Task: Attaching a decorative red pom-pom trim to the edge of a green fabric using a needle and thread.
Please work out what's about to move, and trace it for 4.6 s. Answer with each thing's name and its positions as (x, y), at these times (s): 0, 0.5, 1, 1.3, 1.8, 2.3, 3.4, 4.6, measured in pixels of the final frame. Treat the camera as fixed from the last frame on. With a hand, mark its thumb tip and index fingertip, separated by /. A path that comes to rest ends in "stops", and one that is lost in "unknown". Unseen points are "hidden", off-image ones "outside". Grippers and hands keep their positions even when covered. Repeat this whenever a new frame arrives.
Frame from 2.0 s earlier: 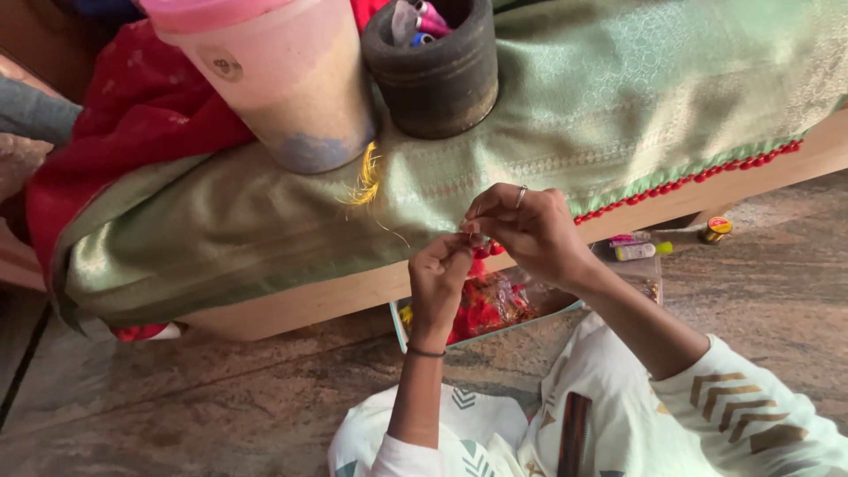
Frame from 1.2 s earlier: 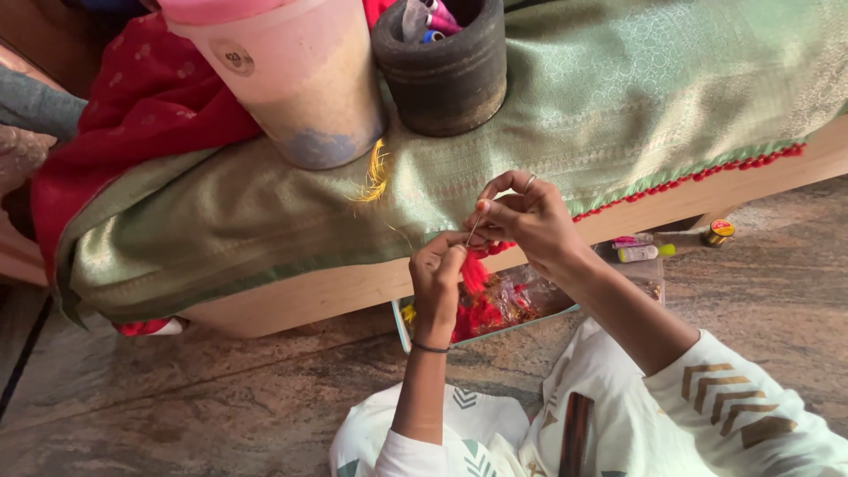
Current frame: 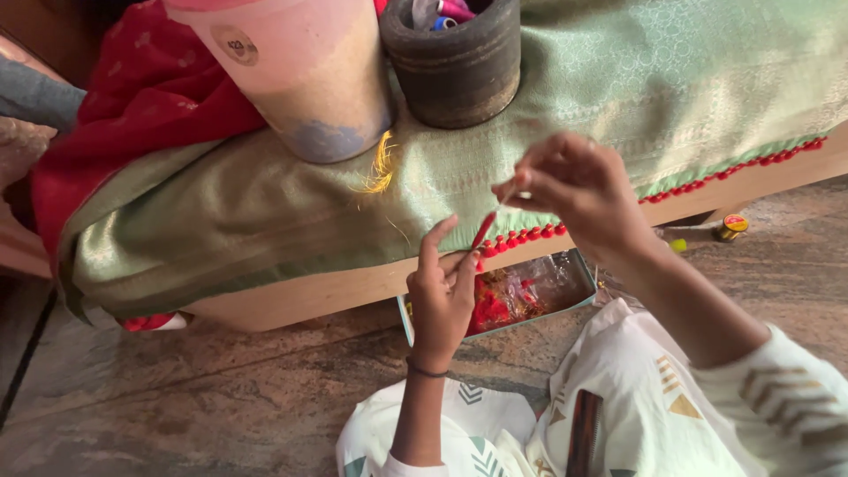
needle threaded with red silk strands: (485, 228) (474, 290) (477, 267) (480, 257) (478, 274) (471, 269) stops
dark brown tail comb: (587, 432) (587, 432) (587, 432) (587, 432) (587, 432) outside hidden (583, 297)
left hand: (474, 256)/(459, 224) (468, 263)/(450, 270) (469, 259)/(453, 268) (470, 264)/(461, 250) (472, 254)/(480, 261) (461, 246)/(472, 244) (459, 245)/(465, 244) (465, 251)/(473, 246)
right hand: (526, 178)/(525, 177) (499, 368)/(488, 357) (491, 243)/(478, 258) (473, 259)/(463, 271) (487, 296)/(482, 284) (586, 463)/(571, 444) (533, 279)/(497, 247) (535, 282)/(511, 278)

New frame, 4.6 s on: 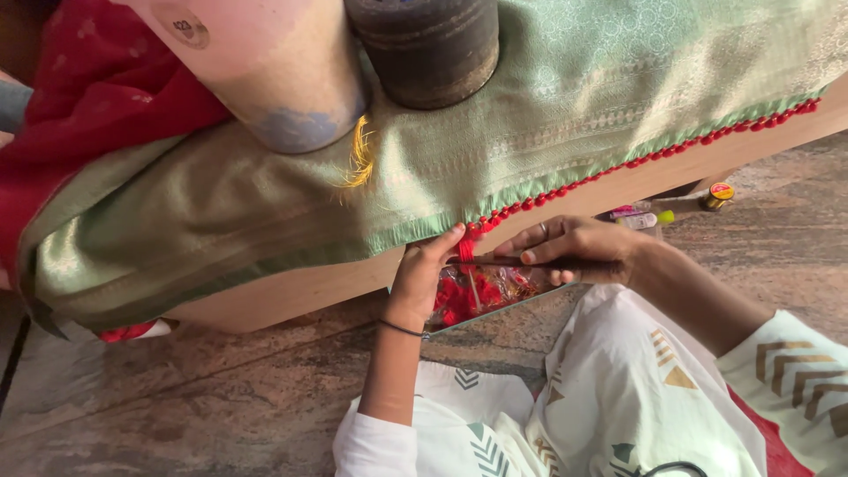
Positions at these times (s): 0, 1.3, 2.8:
left hand: (458, 230)/(466, 224) (463, 239)/(481, 241) (470, 242)/(481, 245)
right hand: (531, 257)/(506, 255) (553, 341)/(541, 334) (482, 262)/(467, 257)

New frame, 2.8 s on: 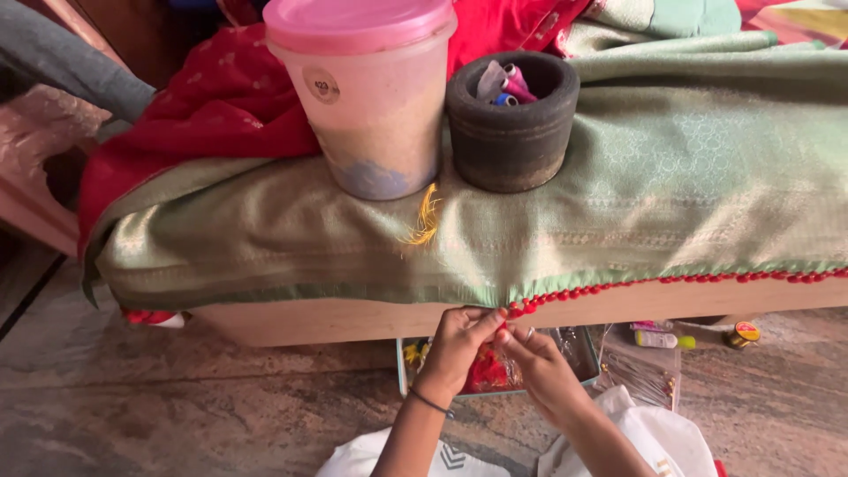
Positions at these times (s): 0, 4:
left hand: (499, 315)/(509, 321) (499, 303)/(502, 300)
right hand: (504, 336)/(490, 328) outside

